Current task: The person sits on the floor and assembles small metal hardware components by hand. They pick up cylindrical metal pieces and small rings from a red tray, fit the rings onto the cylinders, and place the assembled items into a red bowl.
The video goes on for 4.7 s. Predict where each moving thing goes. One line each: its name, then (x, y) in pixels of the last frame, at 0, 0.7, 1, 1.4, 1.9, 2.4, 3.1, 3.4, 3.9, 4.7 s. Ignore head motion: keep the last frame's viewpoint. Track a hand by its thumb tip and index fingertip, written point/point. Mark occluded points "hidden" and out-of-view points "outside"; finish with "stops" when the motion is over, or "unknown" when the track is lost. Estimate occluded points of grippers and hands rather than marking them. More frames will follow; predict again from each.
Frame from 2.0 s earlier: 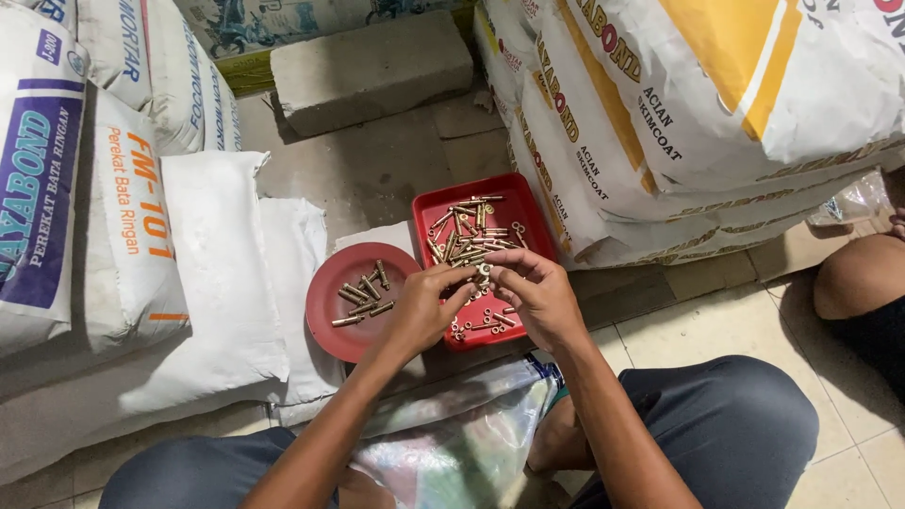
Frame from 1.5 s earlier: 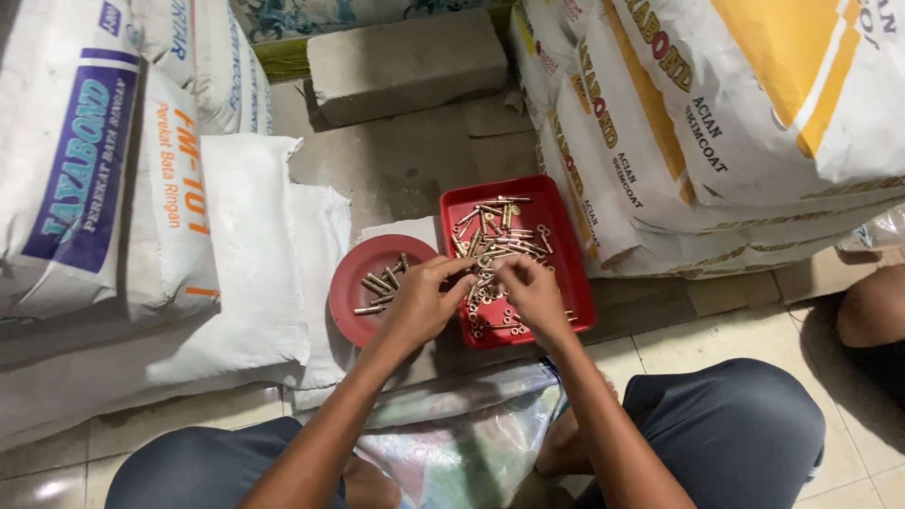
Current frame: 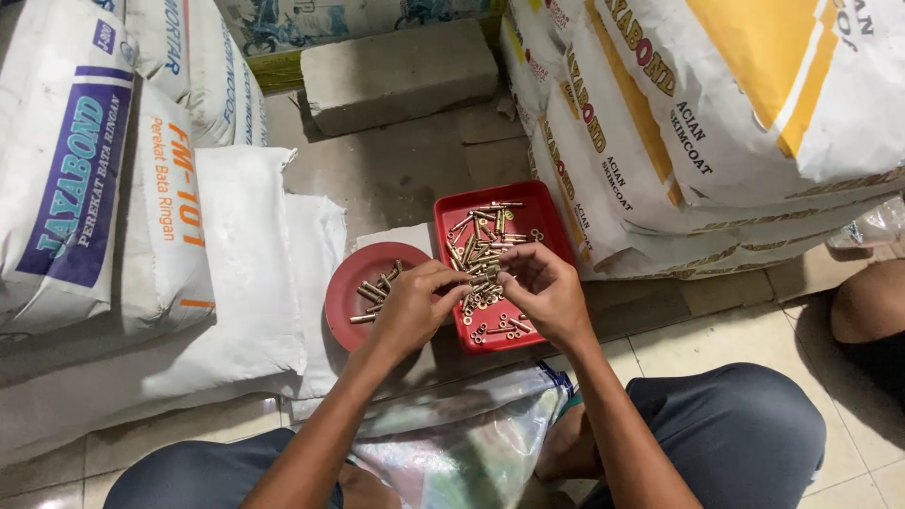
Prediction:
left hand: (464, 292)/(471, 281) (470, 292)/(477, 280) (473, 293)/(480, 281) (476, 293)/(481, 281) (476, 294)/(481, 282) (475, 296)/(481, 284) (478, 284)/(479, 270) (469, 266)/(478, 275) (478, 277)/(480, 266) (477, 269)/(484, 267)
right hand: (499, 281)/(501, 260) (506, 284)/(507, 275) (506, 283)/(509, 268) (511, 285)/(507, 271) (511, 289)/(506, 275) (527, 260)/(523, 302) (501, 283)/(497, 268) (506, 290)/(504, 270) (510, 289)/(508, 277) (505, 289)/(500, 267)

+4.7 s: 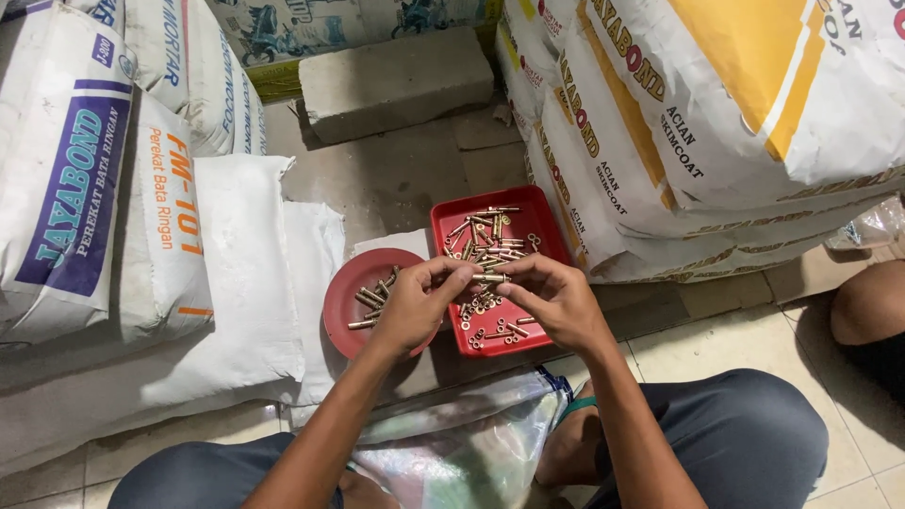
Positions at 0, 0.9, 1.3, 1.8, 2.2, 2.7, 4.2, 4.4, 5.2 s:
brass anchor bolt: (489, 277) (409, 331) (395, 333) stops
left hand: (476, 272)/(483, 270) (387, 337)/(390, 334) (465, 352)/(462, 329) (505, 353)/(494, 350) (505, 361)/(514, 322) (499, 332)/(501, 326) (462, 314)/(464, 310) (454, 290)/(466, 288) (474, 303)/(479, 290)
right hand: (504, 293)/(500, 270) (424, 340)/(427, 320) (510, 322)/(509, 308) (536, 326)/(532, 321) (528, 338)/(524, 336) (507, 308)/(507, 294) (498, 340)/(499, 325) (495, 326)/(499, 323) (496, 341)/(497, 331)

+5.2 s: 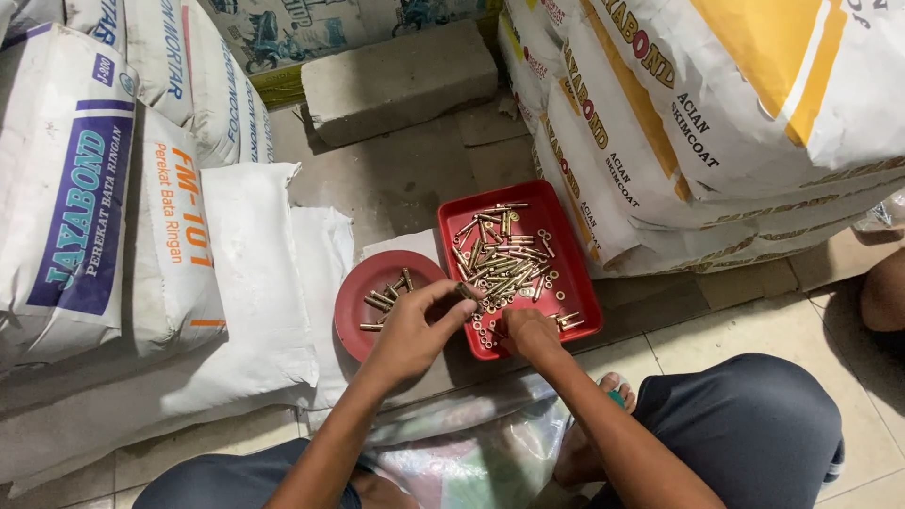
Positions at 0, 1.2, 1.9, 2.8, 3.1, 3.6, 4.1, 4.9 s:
brass anchor bolt: (472, 293) (443, 263) (453, 274) (466, 283) (456, 283) (480, 333) (493, 346) (490, 291)
left hand: (475, 308)/(480, 294) (443, 267)/(455, 258) (452, 272)/(466, 266) (474, 295)/(480, 282) (460, 296)/(465, 285) (475, 349)/(483, 335) (487, 359)/(494, 348) (483, 314)/(492, 300)
right hand: (504, 342)/(506, 332) (479, 298)/(476, 279) (486, 302)/(479, 282) (491, 295)/(500, 265) (494, 325)/(489, 316) (486, 333)/(489, 323) (480, 323)/(484, 316) (501, 292)/(498, 280)

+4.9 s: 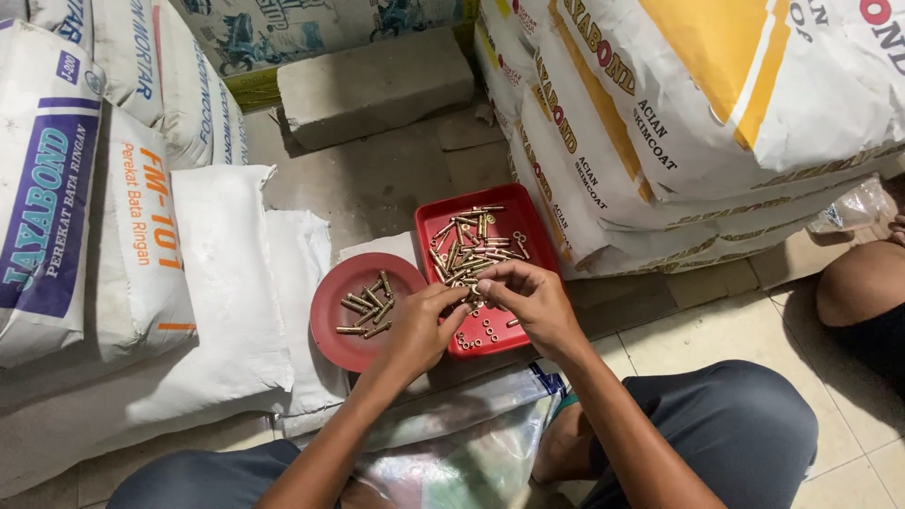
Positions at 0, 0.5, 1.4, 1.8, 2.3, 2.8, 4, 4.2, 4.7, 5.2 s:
brass anchor bolt: (471, 287) (469, 287) (451, 290) (461, 284) (464, 289) (464, 294) (471, 298) (472, 297) (473, 299) (467, 290)
left hand: (464, 310)/(473, 297) (461, 308)/(467, 292) (438, 310)/(449, 291) (444, 304)/(451, 288) (451, 308)/(458, 293) (452, 310)/(459, 296) (454, 313)/(463, 299) (455, 312)/(462, 299) (456, 313)/(464, 300) (456, 304)/(455, 286)
right hand: (481, 288)/(479, 277) (479, 290)/(478, 262) (483, 318)/(491, 312) (473, 294)/(471, 276) (481, 294)/(470, 287) (473, 291)/(476, 282) (489, 307)/(482, 292) (494, 281)/(496, 303) (487, 294)/(494, 311) (481, 300)/(475, 282)

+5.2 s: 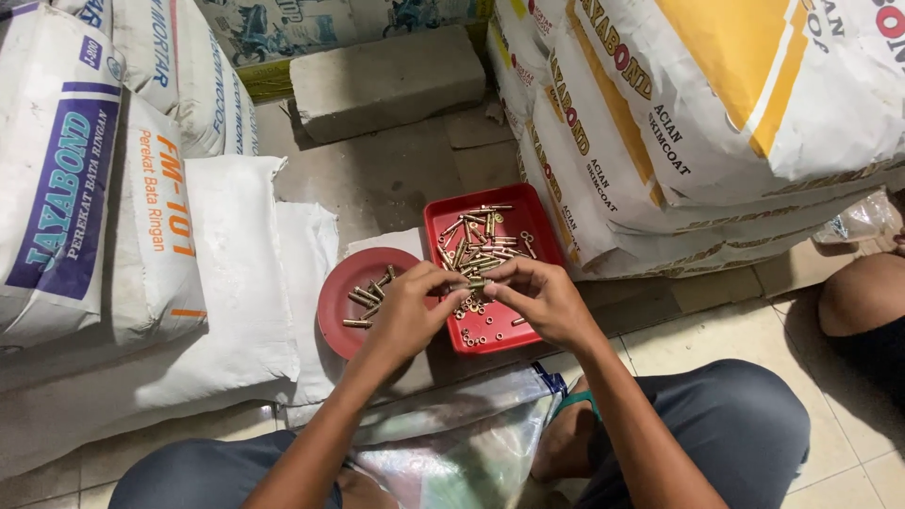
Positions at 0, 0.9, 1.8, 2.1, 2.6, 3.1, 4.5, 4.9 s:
brass anchor bolt: (475, 284) (439, 281) (424, 325) (414, 318) (398, 306) (398, 306) hidden hidden
left hand: (466, 297)/(464, 279) (415, 283)/(421, 276) (408, 334)/(409, 328) (413, 321)/(404, 302) (483, 341)/(479, 332) (485, 322)/(487, 316) (433, 268)/(440, 263) (445, 272)/(449, 261)
right hand: (490, 294)/(485, 276) (451, 292)/(442, 276) (432, 309)/(429, 331) (456, 309)/(460, 300) (537, 317)/(531, 304) (520, 300)/(523, 301) (476, 274)/(475, 262) (483, 274)/(483, 258)

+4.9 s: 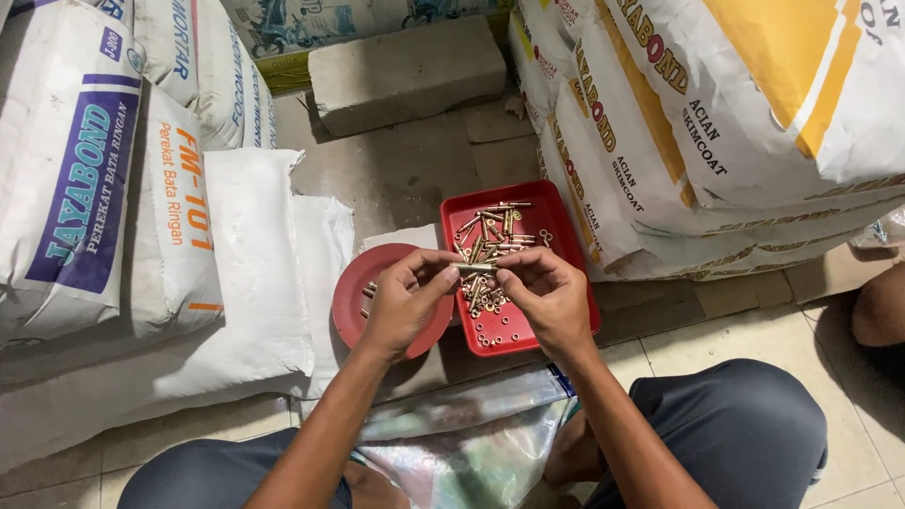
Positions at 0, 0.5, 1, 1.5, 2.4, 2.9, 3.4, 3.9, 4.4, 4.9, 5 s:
brass anchor bolt: (475, 266) (476, 269) (478, 265) (477, 284) (475, 291) (466, 290) (460, 292) (459, 294) (457, 289) (453, 318) (451, 318)
left hand: (458, 272)/(461, 260) (469, 279)/(468, 262) (465, 274)/(464, 262) (469, 305)/(476, 289) (474, 304)/(475, 291) (459, 306)/(466, 291) (451, 303)/(457, 291) (451, 308)/(456, 294) (450, 301)/(455, 288) (443, 330)/(446, 323) (440, 329)/(444, 323)
right hand: (497, 274)/(496, 258) (494, 272)/(493, 260) (501, 267)/(497, 257) (484, 287)/(485, 276) (517, 305)/(516, 297) (507, 318)/(511, 312) (482, 330)/(483, 317) (482, 323)/(489, 319) (493, 314)/(497, 307) (478, 315)/(480, 305) (479, 315)/(480, 307)

